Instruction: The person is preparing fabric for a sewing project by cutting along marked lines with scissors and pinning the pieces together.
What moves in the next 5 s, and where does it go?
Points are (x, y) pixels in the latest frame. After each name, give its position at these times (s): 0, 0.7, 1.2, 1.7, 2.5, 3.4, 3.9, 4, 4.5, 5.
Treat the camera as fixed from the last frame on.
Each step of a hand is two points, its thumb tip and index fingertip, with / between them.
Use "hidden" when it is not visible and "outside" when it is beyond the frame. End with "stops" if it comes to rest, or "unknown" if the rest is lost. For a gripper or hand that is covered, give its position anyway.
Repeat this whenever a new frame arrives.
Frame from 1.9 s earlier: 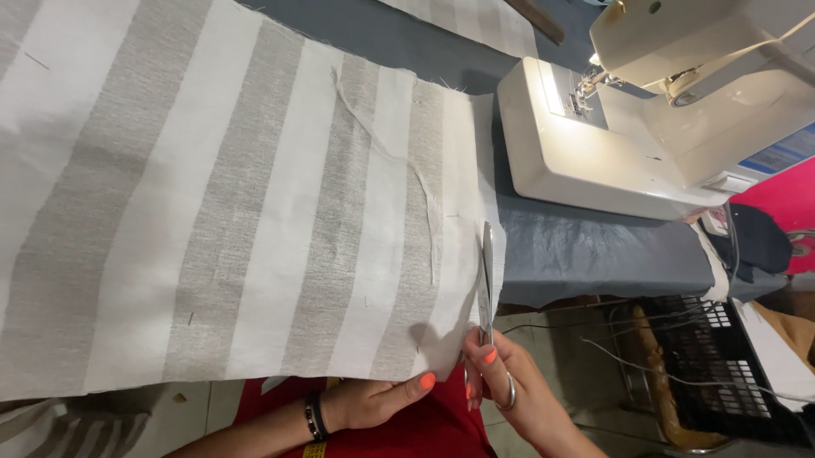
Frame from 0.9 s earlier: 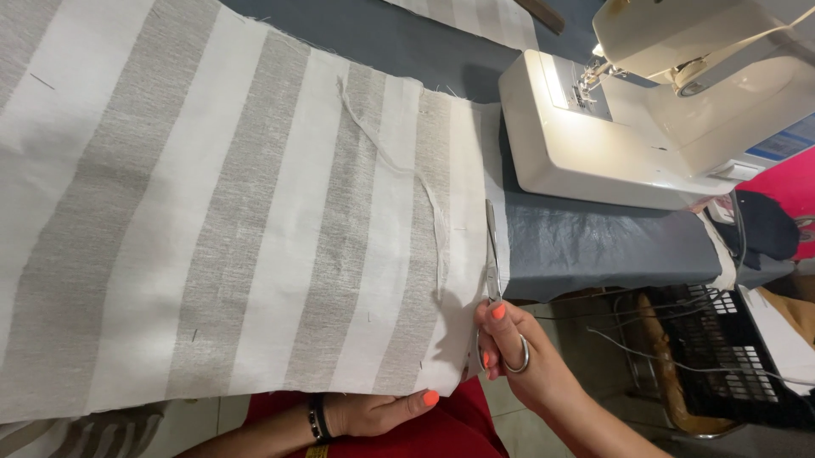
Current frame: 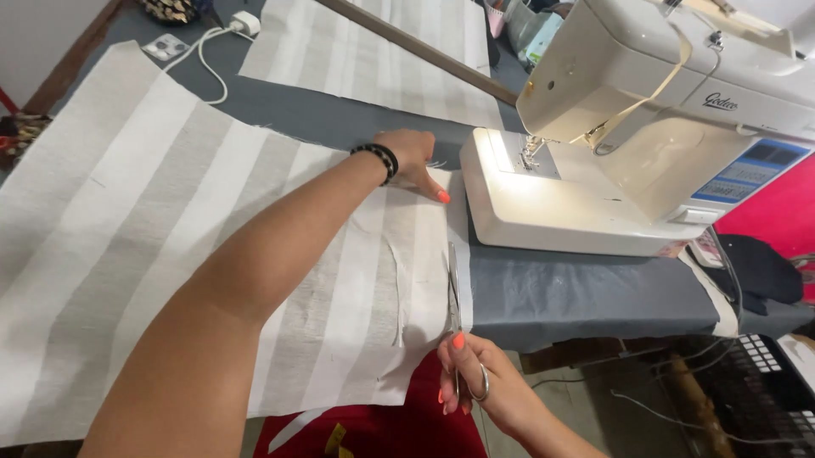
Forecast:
metal scissors: (455, 316) (458, 297) (461, 292) (466, 261) (480, 227) (480, 190) (476, 170) (479, 170) (475, 176) (469, 183)
large pinned grey and white striped fabric: (223, 242) (247, 243) (246, 255) (254, 248) (246, 244) (249, 243) (257, 245) (252, 247) (254, 251) (235, 265)
left hand: (449, 202)/(424, 162) (443, 138)/(453, 147) (444, 128)/(446, 133) (434, 127)/(447, 129) (454, 121)/(440, 116) (436, 123)/(455, 109) (446, 128)/(482, 93) (443, 130)/(485, 103) (434, 143)/(428, 131) (415, 157)/(436, 147)
right hand: (451, 332)/(451, 374) (430, 351)/(446, 359) (422, 339)/(443, 355) (429, 324)/(457, 322) (444, 287)/(469, 283) (443, 241)/(477, 260) (448, 229)/(466, 234) (449, 231)/(471, 239) (446, 240)/(458, 244) (453, 195)/(468, 207)

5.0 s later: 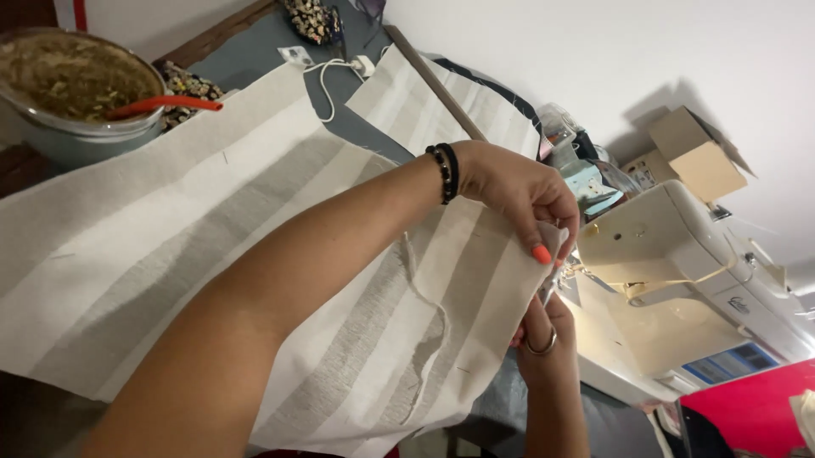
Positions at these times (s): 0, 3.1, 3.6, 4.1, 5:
metal scissors: (545, 293) outside hidden hidden hidden
large pinned grey and white striped fabric: (287, 267) (279, 273) (279, 273) (301, 298) outside
left hand: (547, 265)/(559, 262) (587, 437)/(589, 446) unknown
right hand: (529, 297)/(533, 311) outside unknown

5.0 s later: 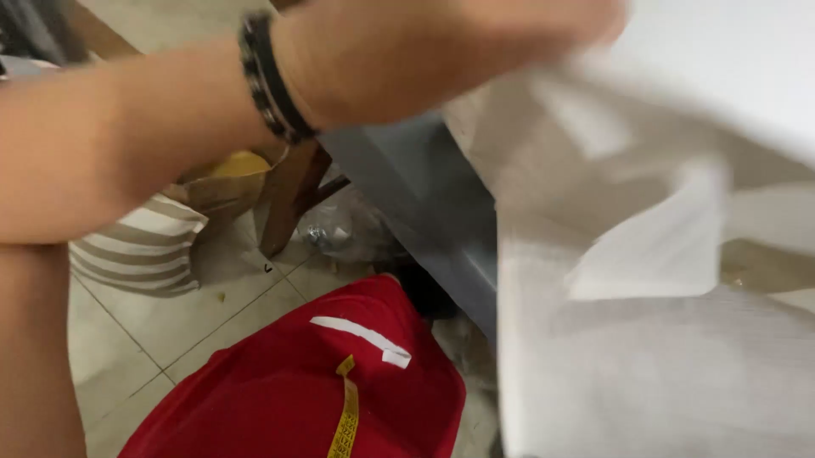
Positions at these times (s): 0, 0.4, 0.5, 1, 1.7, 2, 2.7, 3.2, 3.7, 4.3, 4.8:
large pinned grey and white striped fabric: (637, 254) (585, 279) (530, 246) (470, 208) (479, 207) (475, 208) (459, 198) (459, 194) (465, 188) (460, 202) (462, 206)

